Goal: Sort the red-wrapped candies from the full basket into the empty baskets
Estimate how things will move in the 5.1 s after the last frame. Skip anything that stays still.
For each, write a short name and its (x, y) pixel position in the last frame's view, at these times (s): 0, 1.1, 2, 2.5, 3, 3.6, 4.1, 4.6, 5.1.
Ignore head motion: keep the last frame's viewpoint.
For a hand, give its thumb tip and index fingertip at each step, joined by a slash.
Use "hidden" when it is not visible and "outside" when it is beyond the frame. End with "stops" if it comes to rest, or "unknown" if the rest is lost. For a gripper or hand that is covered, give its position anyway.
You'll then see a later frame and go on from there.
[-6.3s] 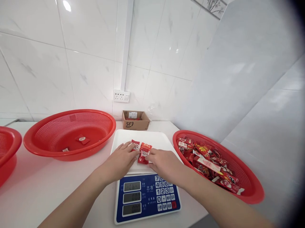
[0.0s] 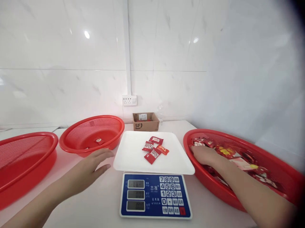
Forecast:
red plastic basket: (92, 134) (95, 137) (78, 158) (52, 160) stops
red plastic basket: (25, 161) (25, 161) (14, 143) (71, 131) (77, 134) (95, 132) stops
red candy with black-and-white print: (148, 146) (148, 146) (148, 146) (148, 146) (148, 146) (148, 146) (137, 136) (128, 127) (113, 131)
red candy with black-and-white print: (152, 156) (152, 156) (152, 156) (152, 156) (152, 156) (152, 156) (154, 152) (128, 129) (117, 132)
left hand: (109, 165)/(114, 155) (73, 139)/(70, 137) (55, 145)/(63, 130) (47, 148)/(66, 138) (90, 143)/(93, 138) (125, 144)/(126, 137) (161, 156)/(157, 149) (133, 130)/(131, 124) (126, 129)/(121, 121)
right hand: (195, 152)/(192, 156) (175, 141)/(174, 139) (174, 140)/(173, 138) (175, 140)/(174, 137) (174, 141)/(173, 139) (174, 140)/(172, 137) (174, 139)/(173, 135) stops

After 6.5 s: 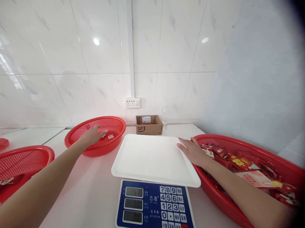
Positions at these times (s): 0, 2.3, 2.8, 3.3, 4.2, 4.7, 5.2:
large red packet with white label: hidden hidden (223, 158) (229, 165) (144, 159) (153, 162) (161, 156)
small red and black candy: hidden hidden hidden hidden (132, 150) (138, 154) (141, 161)
left hand: (108, 130)/(101, 129) (132, 154)/(135, 147) (134, 156)/(136, 148) (134, 156)/(137, 149) (134, 154)/(136, 141) (135, 155)/(138, 142) (137, 155)/(140, 149)
right hand: (178, 144)/(178, 139) (219, 183)/(210, 171) (219, 165)/(218, 148) (215, 155)/(234, 165) (134, 146)/(134, 146) (143, 147)/(143, 149) (155, 152)/(157, 145)

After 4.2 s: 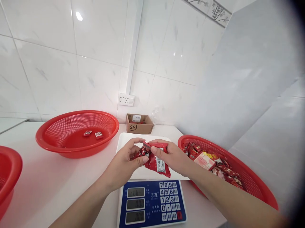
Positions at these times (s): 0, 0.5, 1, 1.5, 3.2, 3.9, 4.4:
large red packet with white label: (159, 160) (164, 161) (166, 155) (154, 155) (134, 139) (136, 140) (133, 138)
small red and black candy: (144, 151) (148, 155) (144, 160) hidden (143, 161) stops
left hand: (149, 155)/(146, 141) (148, 155)/(146, 142) (141, 155)/(141, 149) (155, 156)/(155, 148) (134, 138)/(134, 130) (135, 139)/(137, 135) (131, 137)/(134, 133)
right hand: (150, 147)/(144, 146) (154, 148)/(151, 149) (163, 152)/(161, 145) (177, 151)/(170, 142) unknown

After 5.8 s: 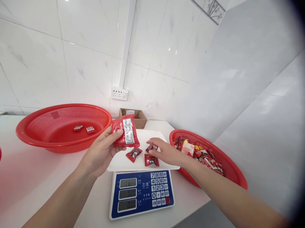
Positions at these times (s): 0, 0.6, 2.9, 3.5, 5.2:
small dark red candy: (152, 148) (151, 141) stops
right hand: (150, 151)/(146, 143) (133, 163)/(129, 151) unknown

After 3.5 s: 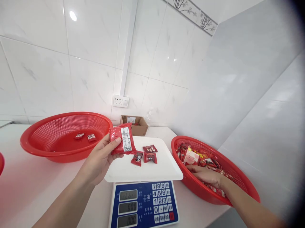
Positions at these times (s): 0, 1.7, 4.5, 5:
right hand: (188, 177)/(178, 171) (138, 150)/(134, 152) unknown

